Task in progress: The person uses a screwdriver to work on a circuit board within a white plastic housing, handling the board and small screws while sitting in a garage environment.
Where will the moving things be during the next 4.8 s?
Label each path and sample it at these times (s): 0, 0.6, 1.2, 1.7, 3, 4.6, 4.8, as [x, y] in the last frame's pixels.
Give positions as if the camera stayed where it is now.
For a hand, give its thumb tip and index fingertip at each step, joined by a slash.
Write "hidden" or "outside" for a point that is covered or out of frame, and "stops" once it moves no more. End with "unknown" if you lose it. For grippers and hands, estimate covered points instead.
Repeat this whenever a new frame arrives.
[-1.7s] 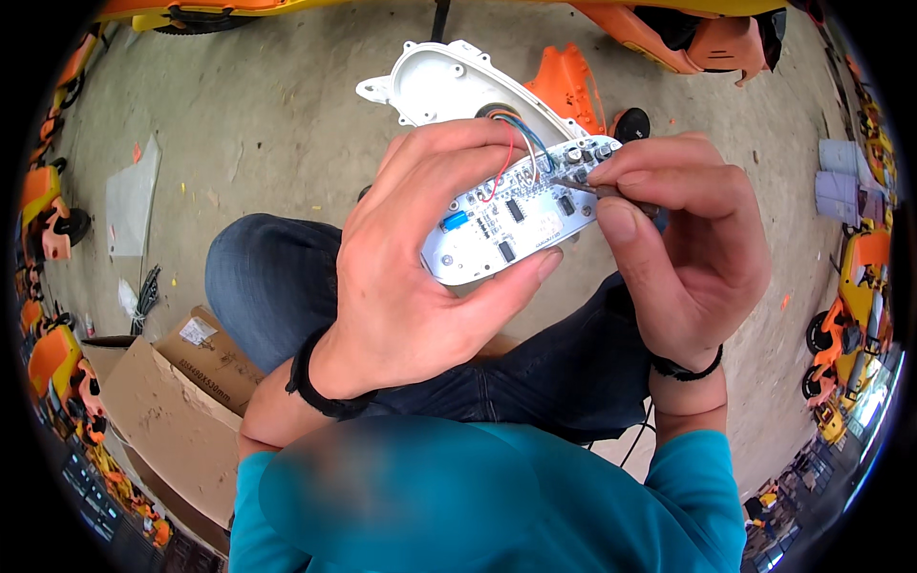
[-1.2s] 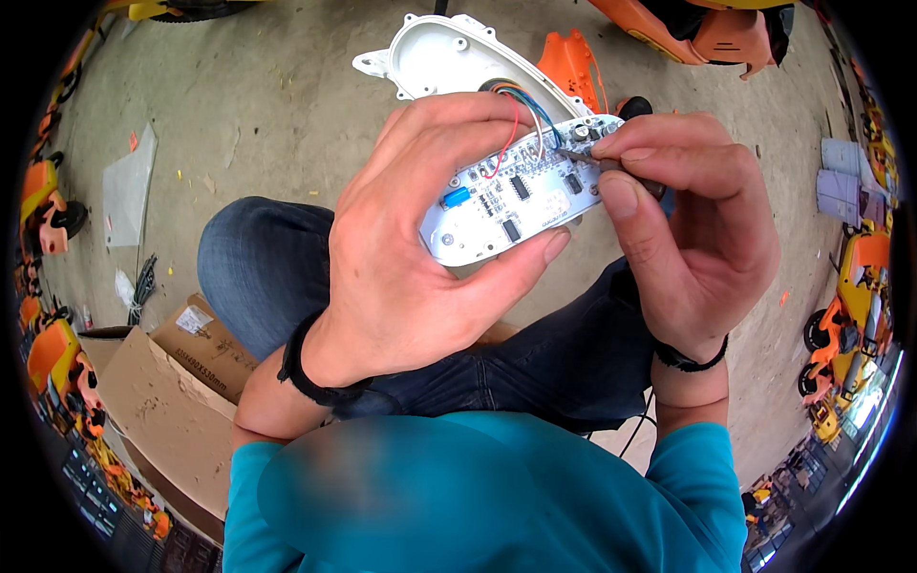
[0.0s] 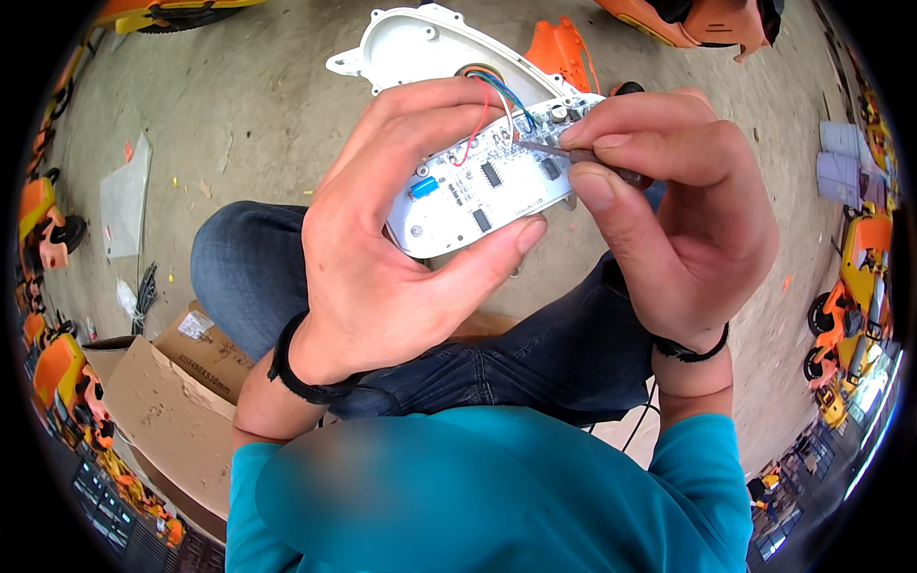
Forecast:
white oval circuit board: [490, 178] [491, 172] [501, 190] [501, 185] [540, 168] [515, 117] [524, 85]
white plastic housing: [437, 52] [435, 49] [433, 64] [431, 60] [433, 84] [483, 52] [490, 33]
small thin metal screwdriver: [580, 158] [580, 161] [562, 176] [560, 174] [670, 151] [632, 72] [649, 64]
left hand: [512, 226]/[493, 114] [510, 225]/[494, 110] [504, 244]/[489, 129] [498, 237]/[485, 126] [508, 220]/[505, 147] [481, 180]/[472, 60] [485, 138]/[450, 43]
right hand: [590, 178]/[617, 151] [588, 181]/[613, 157] [573, 207]/[599, 183] [570, 206]/[602, 179] [668, 169]/[713, 156] [603, 152]/[620, 55] [615, 121]/[637, 42]

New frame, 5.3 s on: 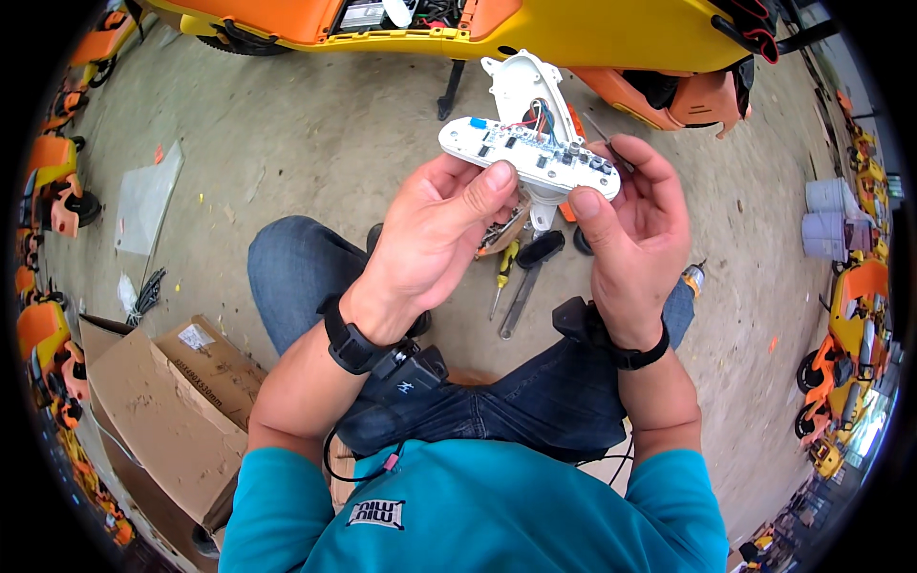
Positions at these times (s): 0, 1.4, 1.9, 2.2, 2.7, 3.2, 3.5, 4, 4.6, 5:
white oval circuit board: [529, 158] [469, 210] [475, 194] [478, 188] [482, 197] [481, 197] [483, 200] [486, 203] stops
white plastic housing: [530, 107] [548, 180] [543, 165] [550, 170] stops
small thin metal screwdriver: [605, 140] [592, 276] [575, 263] [565, 257] [554, 266] [550, 275] stops
left hand: [492, 163]/[524, 146] [403, 192]/[509, 185] [420, 171]/[517, 173] [413, 153]/[520, 157] [420, 156]/[523, 168] [413, 156]/[518, 162] [415, 157]/[519, 166] [392, 158]/[525, 167] [415, 162]/[524, 173] unknown
right hand: [572, 198]/[613, 138] [595, 300]/[615, 271] [578, 270]/[583, 248] [571, 265]/[578, 238] [562, 277]/[577, 264] [554, 286]/[573, 274] [552, 286]/[570, 275] [555, 281]/[569, 271] stops

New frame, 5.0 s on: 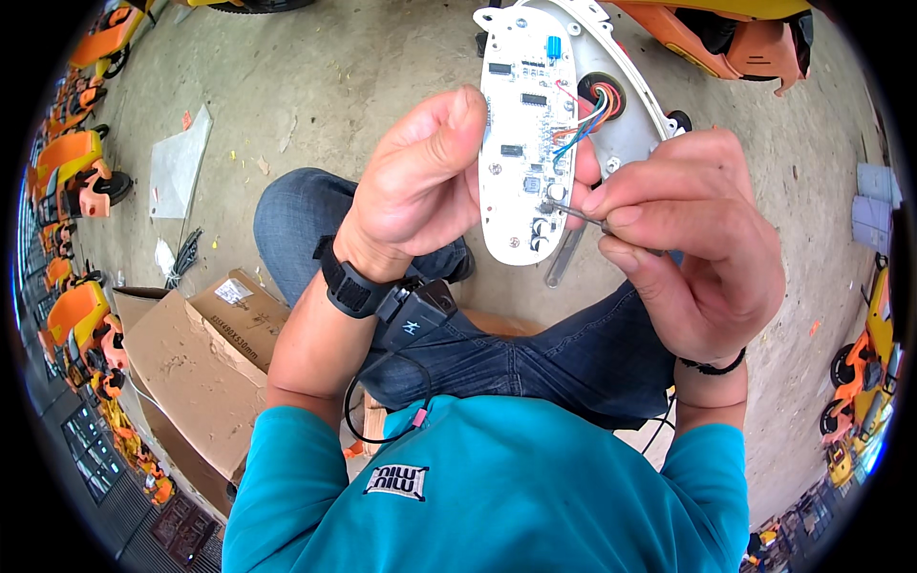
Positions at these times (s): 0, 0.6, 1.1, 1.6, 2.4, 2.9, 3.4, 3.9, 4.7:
white plastic housing: [605, 97] [607, 98] [607, 100] [608, 99] [606, 113] stops
right hand: [614, 235]/[633, 224] [614, 235]/[635, 229] [612, 240]/[635, 226] [614, 239]/[643, 209] [620, 235]/[630, 206] [614, 237]/[629, 208] stops

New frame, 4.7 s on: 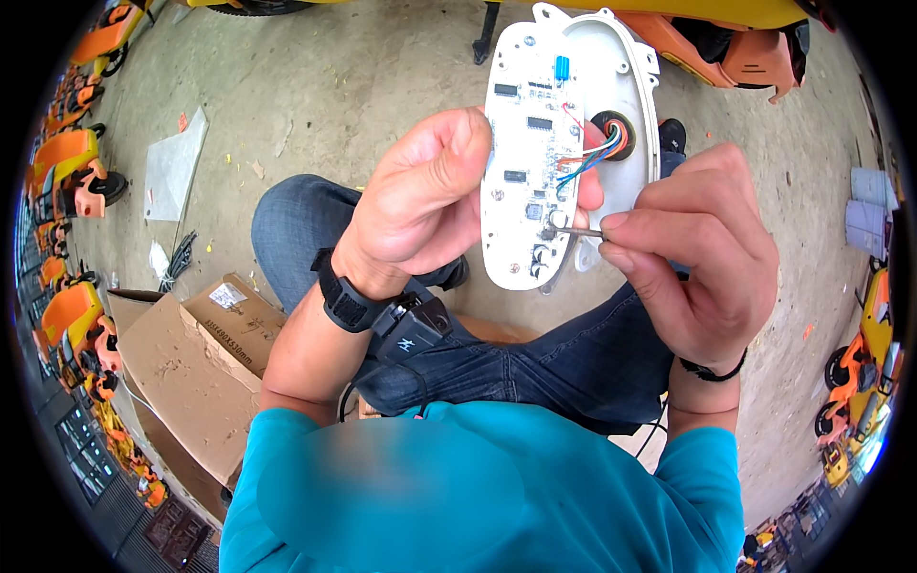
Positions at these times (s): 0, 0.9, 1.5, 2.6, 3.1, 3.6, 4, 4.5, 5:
left hand: [461, 125]/[572, 156] [466, 114]/[576, 128] stops

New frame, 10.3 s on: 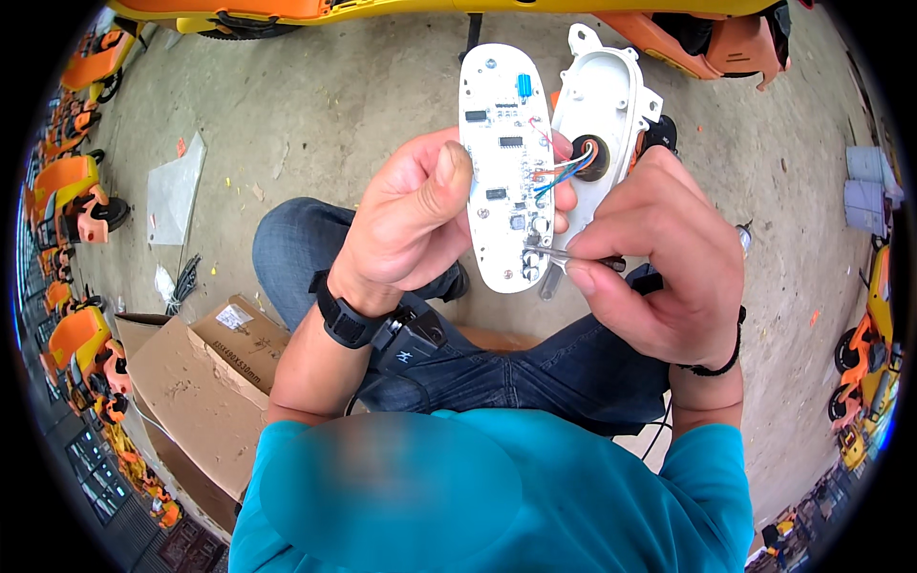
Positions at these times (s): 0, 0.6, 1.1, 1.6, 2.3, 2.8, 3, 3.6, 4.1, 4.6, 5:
white oval circuit board: [507, 169] [511, 172] [513, 174] [518, 177] [509, 173] [508, 174] [506, 169] [495, 149] stops
white plastic housing: [592, 155] [594, 157] [598, 162] [600, 168] [596, 162] [600, 154] [596, 146] [577, 119] [573, 113] [573, 114] [563, 107]
small thin metal screwdriver: [573, 256] [579, 247] [580, 255] [585, 256] [593, 254] [620, 258] [655, 230] [647, 195] [619, 202] [606, 205] [604, 205]
left hand: [443, 141]/[545, 134] [450, 148]/[551, 139] [452, 150]/[551, 141] [461, 159]/[555, 145] [450, 161]/[548, 143] [450, 171]/[550, 150] [454, 169]/[547, 152] [455, 162]/[525, 125] [468, 175]/[515, 110] [470, 174]/[520, 110] [483, 183]/[521, 105]
right hand: [593, 259]/[601, 250] [591, 257]/[602, 246] [595, 262]/[602, 250] [597, 261]/[608, 251] [603, 260]/[617, 247] [626, 260]/[645, 248] [651, 236]/[670, 219] [657, 216]/[654, 192] [629, 217]/[627, 187] [619, 220]/[624, 193] [614, 224]/[624, 197]

